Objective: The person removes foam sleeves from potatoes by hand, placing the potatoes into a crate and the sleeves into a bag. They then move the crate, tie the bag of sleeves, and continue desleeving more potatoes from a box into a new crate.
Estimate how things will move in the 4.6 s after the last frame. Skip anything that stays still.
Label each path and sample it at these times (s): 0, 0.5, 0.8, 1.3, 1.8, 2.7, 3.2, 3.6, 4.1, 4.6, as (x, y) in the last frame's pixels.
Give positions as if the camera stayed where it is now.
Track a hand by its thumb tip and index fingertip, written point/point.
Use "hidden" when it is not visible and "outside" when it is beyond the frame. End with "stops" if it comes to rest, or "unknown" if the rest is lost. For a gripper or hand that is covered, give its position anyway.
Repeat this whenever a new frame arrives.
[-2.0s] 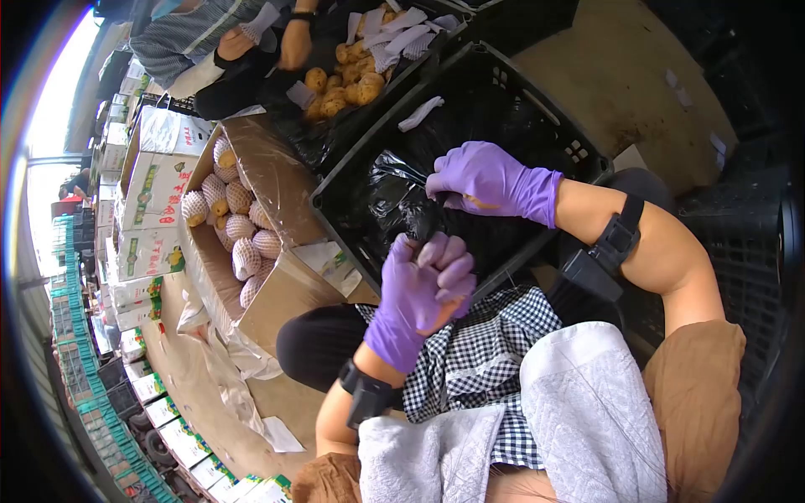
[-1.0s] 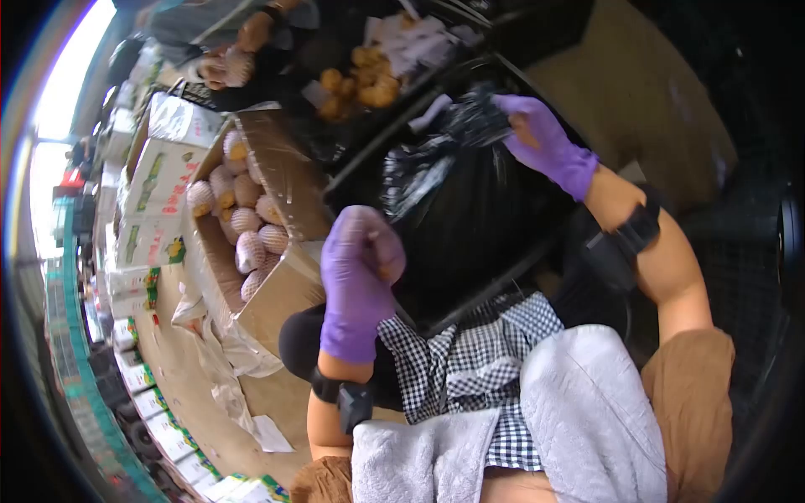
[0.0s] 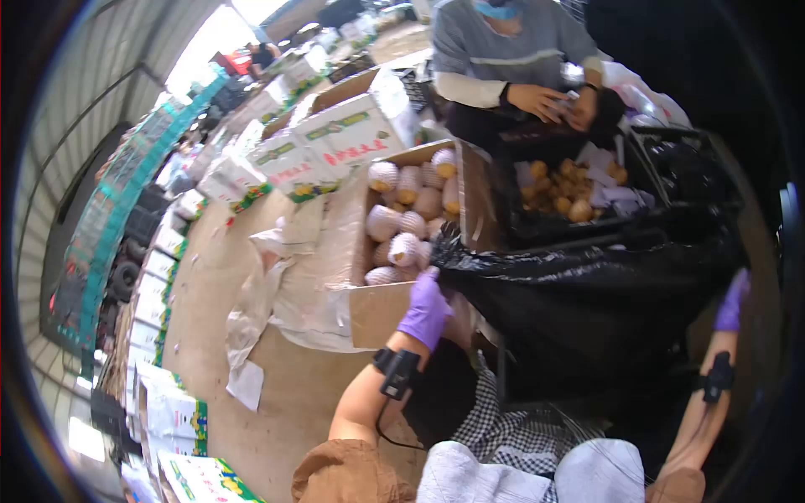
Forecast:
black plastic liner bag: (585, 296) (590, 310) (604, 326) (592, 320) (578, 308) (581, 342) (569, 341) (581, 332) stops
sheet of paper: hidden hidden hidden (604, 310) (604, 310) (604, 310) (604, 310) (604, 310) (639, 233) (718, 388)
left hand: (435, 266)/(440, 261) (546, 368)/(547, 368) (562, 386)/(579, 349) (527, 251)/(529, 249) (529, 270)/(533, 247) (499, 403)/(489, 391) (467, 393)/(468, 387) (450, 356)/(448, 349) (538, 355)/(542, 322) (570, 334)/(571, 305)
right hand: (743, 267)/(736, 260) (725, 287)/(716, 297) (699, 323)/(713, 300) (700, 252)/(726, 225) (663, 254)/(659, 257) (689, 347)/(691, 339) (658, 426)/(660, 422) (654, 354)/(660, 316) (696, 239)/(691, 240) (694, 386)/(693, 390)

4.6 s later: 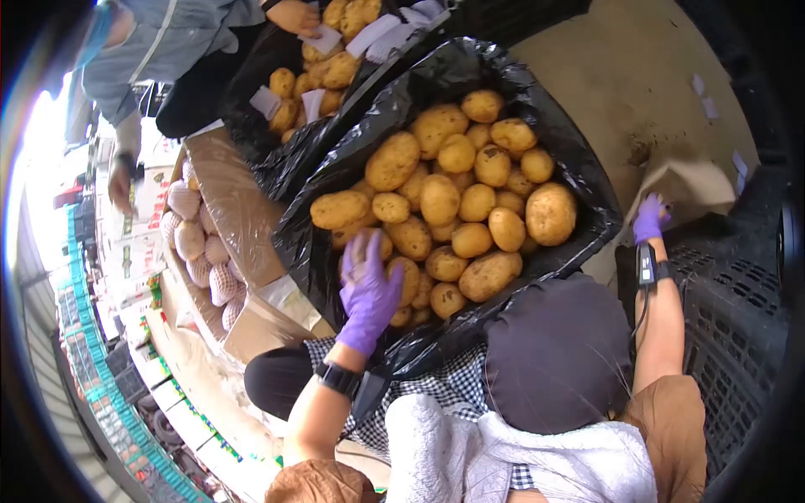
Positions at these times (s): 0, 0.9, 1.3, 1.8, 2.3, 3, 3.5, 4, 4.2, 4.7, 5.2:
oval potato: hidden hidden (299, 310) (308, 322) (322, 349) (395, 347) (387, 325) (356, 320) (361, 325) (216, 359) (193, 345)
small round potato: hidden hidden hidden (309, 362) (301, 309) (368, 360) (364, 345) (348, 339) (350, 340) (229, 376) (206, 366)
round yellow potato: hidden hidden hidden hidden (339, 298) (371, 314) (357, 297) (329, 297) (330, 298) (198, 338) (186, 349)
small yellow potato: hidden hidden hidden hidden hidden (421, 274) (372, 284) hidden hidden hidden hidden
pair of small potatoes: hidden hidden hidden hidden hidden hidden hidden hidden hidden (372, 330) (116, 302)
left hand: (399, 267)/(377, 234) (257, 285)/(269, 267) (287, 307)/(299, 286) (287, 337)/(306, 293) (284, 319)/(317, 285) (336, 317)/(387, 294) (336, 306)/(389, 294) (309, 306)/(348, 288) (310, 307)/(350, 290) (192, 349)/(202, 324) (186, 366)/(188, 338)
right hand: (649, 192)/(650, 195) (401, 235)/(376, 204) (322, 284)/(333, 259) (347, 224)/(356, 196) (375, 237)/(390, 231) (442, 297)/(402, 254) (460, 236)/(455, 197) (483, 243)/(468, 186) (494, 237)/(471, 182) (367, 344)/(360, 311) (118, 305)/(108, 300)

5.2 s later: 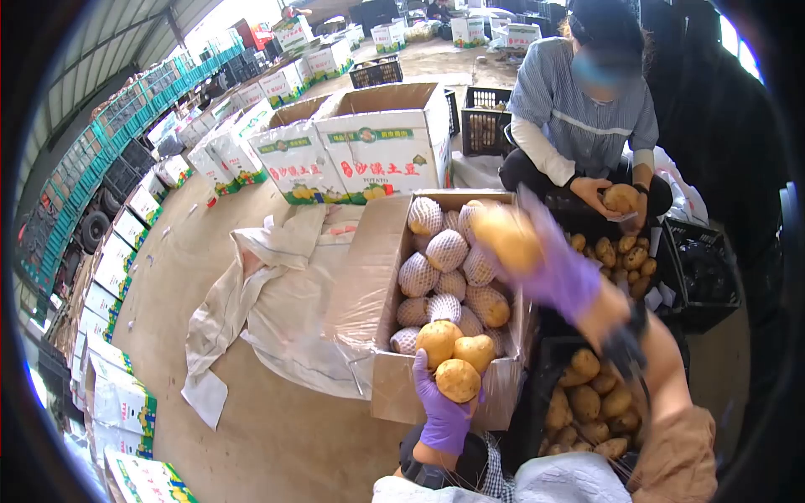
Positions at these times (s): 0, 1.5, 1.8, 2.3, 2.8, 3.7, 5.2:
oval potato: (474, 352) (527, 391) (497, 363) (532, 377) (408, 59) hidden hidden
small round potato: (458, 380) (498, 411) (475, 387) (519, 397) (387, 74) hidden hidden
round yellow potato: (439, 341) (563, 335) (429, 98) hidden hidden hidden hidden
small yellow potato: hidden (540, 345) (427, 70) hidden hidden hidden hidden
white foam net sleeve: hidden hidden hidden hidden hidden (668, 298) (594, 419)
left hand: (417, 352)/(448, 334) (479, 371)/(512, 360) (445, 356)/(477, 342) (489, 367)/(510, 372) (472, 354)/(475, 346) (577, 361)/(575, 358) (596, 420)/(599, 405)
right hand: (493, 236)/(488, 214) (577, 334)/(557, 326) (463, 97)/(443, 107) (522, 395)/(516, 377) (455, 147)/(442, 153) (651, 304)/(656, 291) (612, 388)/(610, 388)

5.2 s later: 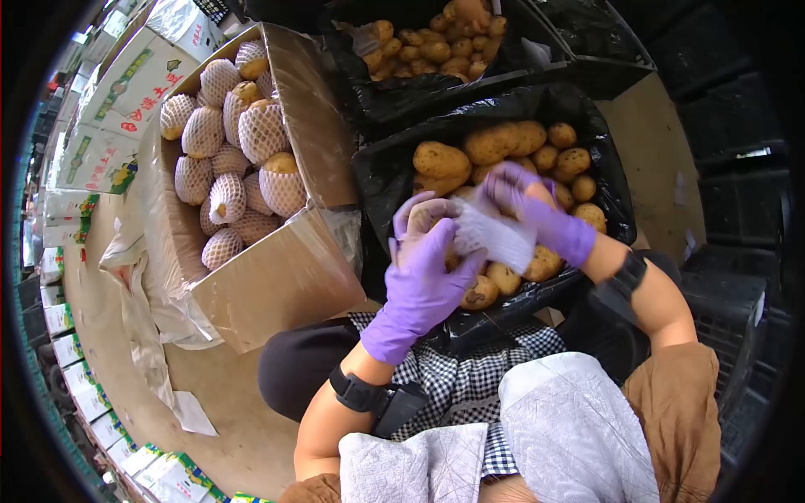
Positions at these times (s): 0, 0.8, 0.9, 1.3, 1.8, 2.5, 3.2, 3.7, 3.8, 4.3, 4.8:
large oblong potato: (441, 160) (472, 210) (466, 211) (262, 194) (203, 223) (195, 224) stops
white foam net sleeve: (491, 235) (433, 180) (423, 180) (269, 178) (200, 219) stops
white foam net sleeve: hidden hidden hidden hidden (560, 101) (472, 144) (447, 245) (391, 208) (372, 221) (290, 163) (231, 156)
large yellow potato: (519, 194) (519, 194) (519, 194) (519, 194) (519, 194) (517, 197) (515, 201) (427, 234) (412, 240) (277, 178) (235, 160)
medium brownish potato: hidden hidden hidden hidden (493, 172) (493, 172) (493, 172) (493, 172) (493, 172) (493, 172) (472, 191)
left hand: (477, 249)/(466, 225) (433, 254)/(447, 170) (407, 278)/(431, 176) (246, 215)/(227, 204) (268, 203)/(252, 158) (433, 204)/(417, 172) (444, 259)/(427, 247) (422, 243)/(406, 198) (396, 259)/(394, 217) (299, 198)/(266, 166) (284, 195)/(256, 150)
right hand: (488, 186)/(485, 186) (490, 156)/(448, 150) (460, 179)/(419, 180) (321, 282)/(309, 266) (555, 112)/(553, 95) (507, 147)/(503, 136) (499, 211)/(505, 180) (426, 283)/(415, 211) (459, 209)/(439, 166) (404, 308)/(389, 291) (479, 207)/(476, 167)

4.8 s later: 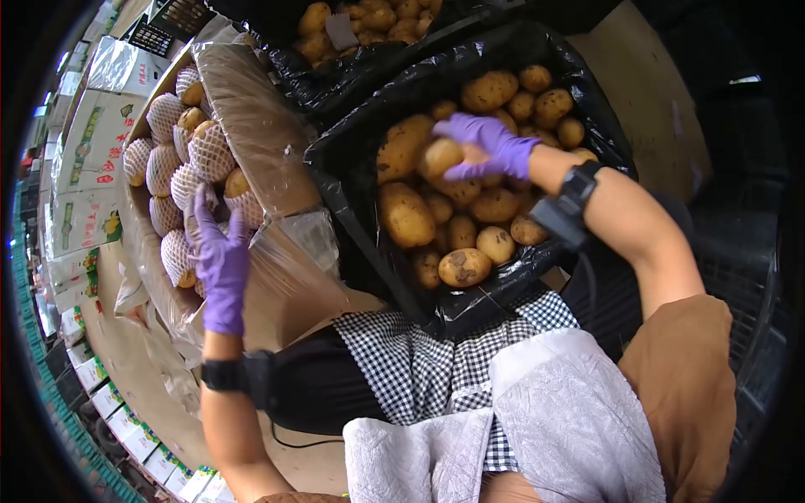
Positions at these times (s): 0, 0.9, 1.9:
medium brownish potato: (440, 160) (457, 138) hidden
left hand: (242, 216)/(204, 181) (380, 231)/(354, 178) (588, 27)/(581, 4)
right hand: (450, 176)/(438, 133) (502, 144)/(484, 133) (579, 9)/(581, 3)

